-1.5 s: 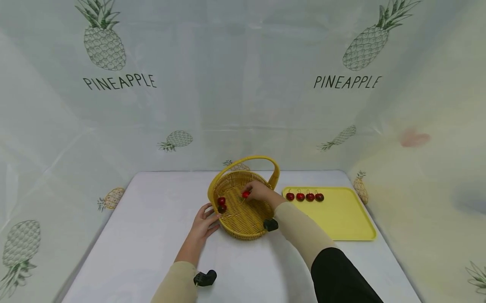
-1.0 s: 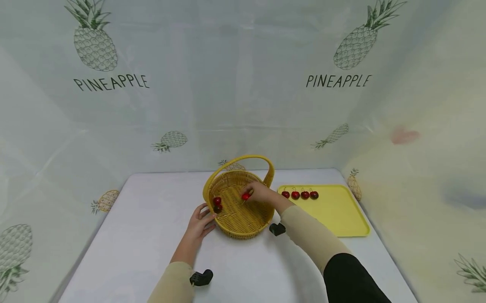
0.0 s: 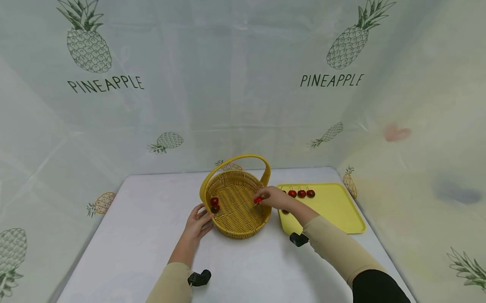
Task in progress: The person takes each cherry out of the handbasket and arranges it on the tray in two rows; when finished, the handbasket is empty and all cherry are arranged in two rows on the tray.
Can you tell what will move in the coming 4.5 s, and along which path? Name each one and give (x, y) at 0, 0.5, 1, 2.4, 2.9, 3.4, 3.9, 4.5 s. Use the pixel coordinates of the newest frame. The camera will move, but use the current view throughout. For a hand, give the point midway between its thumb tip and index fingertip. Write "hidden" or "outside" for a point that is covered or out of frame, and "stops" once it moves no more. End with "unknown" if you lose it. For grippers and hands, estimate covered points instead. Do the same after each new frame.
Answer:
red cherry with stem: (258, 199) (270, 198) (282, 196) (297, 205) stops
right hand: (258, 203) (270, 201) (282, 199) (297, 208) stops

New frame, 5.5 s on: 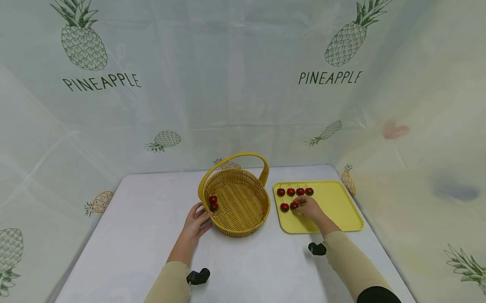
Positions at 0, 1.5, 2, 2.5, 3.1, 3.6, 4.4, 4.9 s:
right hand: (296, 209) (295, 209) (295, 209) (293, 199) (262, 199) (241, 202) (220, 205) (215, 208)

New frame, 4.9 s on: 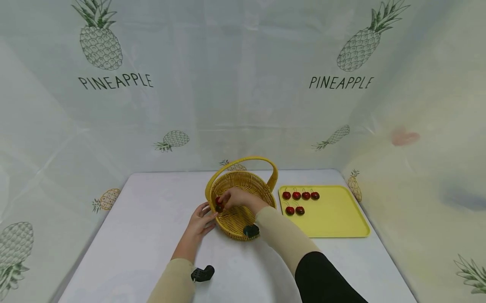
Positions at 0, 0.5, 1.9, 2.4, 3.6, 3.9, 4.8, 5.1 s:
red cherry with stem: (219, 208) (219, 208) (231, 210) (241, 212) (276, 207) (287, 206) (307, 206) (309, 208)
right hand: (221, 209) (221, 211) (230, 215) (240, 217) (275, 212) (287, 209) (307, 210) (310, 211)

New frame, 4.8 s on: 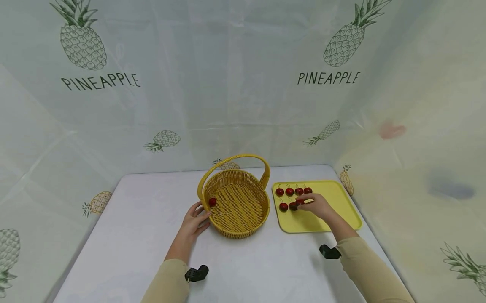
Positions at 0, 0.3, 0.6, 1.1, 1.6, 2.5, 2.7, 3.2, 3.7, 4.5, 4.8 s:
right hand: (300, 206) (302, 207) (304, 208) (306, 207) (305, 208) (305, 208) (305, 208) (306, 204) (291, 198) (260, 199) (247, 199)

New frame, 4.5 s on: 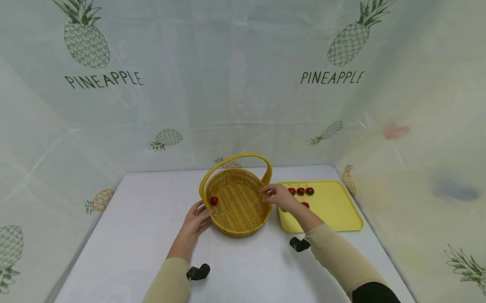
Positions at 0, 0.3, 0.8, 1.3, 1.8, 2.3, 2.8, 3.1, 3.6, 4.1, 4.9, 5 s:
red cherry with stem: (214, 200) (214, 200) (214, 200) (214, 200) (214, 200) (214, 201) (214, 201) (214, 202) (214, 202) (218, 202) (232, 206) (234, 207)
right hand: (262, 199) (249, 199) (233, 198) (223, 197) (217, 200) (213, 202) (213, 204) (213, 205) (213, 205) (217, 205) (231, 210) (234, 211)

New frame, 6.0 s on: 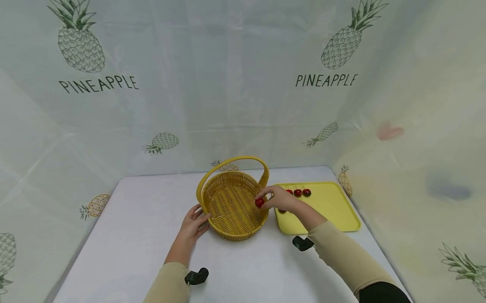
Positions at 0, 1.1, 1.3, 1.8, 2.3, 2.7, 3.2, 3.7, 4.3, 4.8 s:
red cherry with stem: (260, 202) (293, 202) (298, 203) (306, 204) (311, 206) stops
right hand: (259, 206) (293, 205) (298, 206) (306, 208) (312, 209) stops

